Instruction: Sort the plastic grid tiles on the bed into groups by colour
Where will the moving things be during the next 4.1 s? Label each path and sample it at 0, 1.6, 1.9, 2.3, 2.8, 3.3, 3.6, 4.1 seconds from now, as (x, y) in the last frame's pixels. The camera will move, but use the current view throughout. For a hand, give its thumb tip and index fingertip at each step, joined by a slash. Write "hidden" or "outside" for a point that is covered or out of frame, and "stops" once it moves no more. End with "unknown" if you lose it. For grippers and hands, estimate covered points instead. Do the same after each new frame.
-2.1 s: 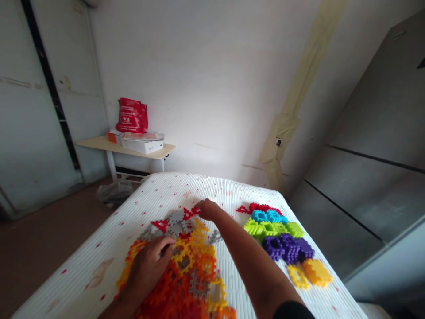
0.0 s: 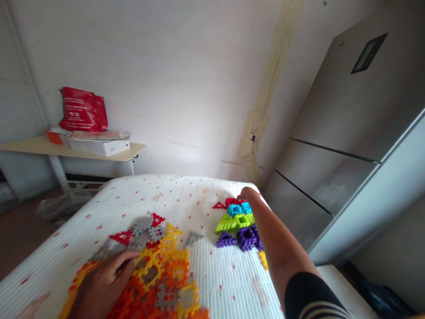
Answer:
red triangular tile: (157, 219) (162, 211) (167, 214) (173, 218) (176, 219) (203, 210) (216, 206) (216, 206)
right hand: (236, 201)/(242, 194) (165, 214)/(167, 210) (180, 212)/(182, 206) (181, 221)/(173, 213) (174, 233)/(176, 219) (206, 205)/(210, 198) (214, 206)/(218, 200) (212, 205)/(215, 202)

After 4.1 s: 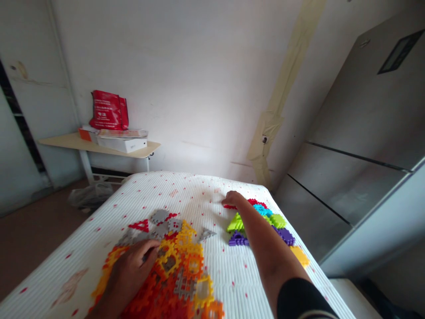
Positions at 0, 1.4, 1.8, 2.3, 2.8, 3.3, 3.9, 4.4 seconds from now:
red triangular tile: (171, 216) (170, 216) (184, 207) (229, 202) stops
right hand: (224, 205)/(227, 201) (173, 217)/(171, 213) (192, 204)/(190, 201) (236, 201)/(235, 199) (235, 205)/(235, 198) (234, 211)/(227, 200) (231, 209)/(229, 203) (222, 203)/(217, 197)

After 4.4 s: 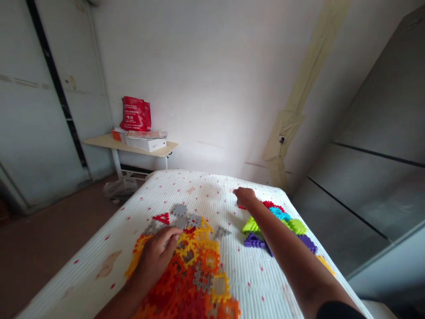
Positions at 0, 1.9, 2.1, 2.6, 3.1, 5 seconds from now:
red square frame tile: (189, 230) (190, 227) (191, 228) (199, 222) (209, 229) (222, 208)
left hand: (177, 236)/(181, 235) (161, 233)/(166, 227) stops
right hand: (237, 203)/(232, 197) (186, 234)/(190, 224) (190, 235)/(191, 220) (204, 225)/(201, 213) (213, 218)/(211, 222) (221, 213)/(226, 206)

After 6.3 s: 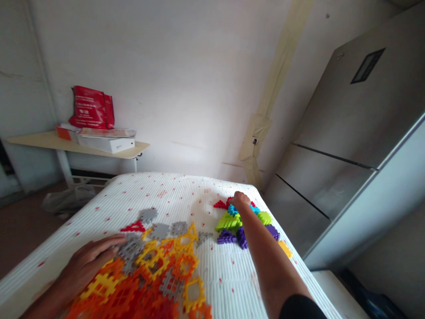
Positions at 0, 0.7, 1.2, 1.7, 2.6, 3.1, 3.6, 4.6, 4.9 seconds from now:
red triangular tile: (135, 227) (135, 227) (131, 228) (133, 222) (135, 211) (218, 200) (217, 203) stops
left hand: (121, 248)/(126, 241) (119, 247)/(127, 243) (117, 246)/(126, 241) (116, 244)/(123, 238) (108, 241)/(114, 237) (112, 240)/(116, 239) stops
right hand: (232, 203)/(235, 198) (218, 195)/(215, 190) (141, 229)/(140, 225) unknown

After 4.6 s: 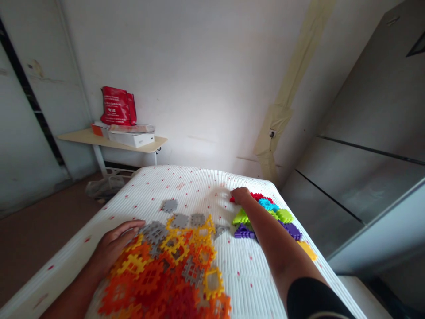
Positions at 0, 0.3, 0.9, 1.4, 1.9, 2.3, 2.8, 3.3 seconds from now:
red square frame tile: hidden hidden hidden hidden (166, 253) (189, 239) (186, 241) (190, 238)

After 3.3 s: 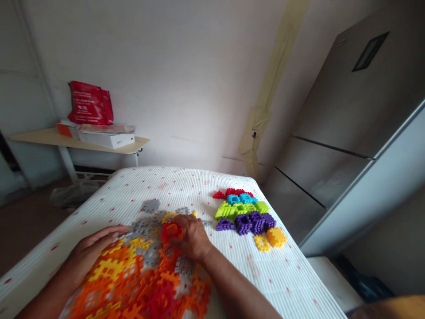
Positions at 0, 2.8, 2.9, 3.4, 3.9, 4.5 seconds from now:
red square frame tile: (171, 233) (229, 192) stops
dark red lattice tile: (161, 294) (161, 294) (161, 294) (161, 306) (196, 275) (236, 267)
right hand: (172, 239)/(171, 222) (225, 186)/(226, 182) (224, 185)/(224, 180) outside/(157, 299) (201, 301)/(186, 267) (237, 271)/(240, 261)

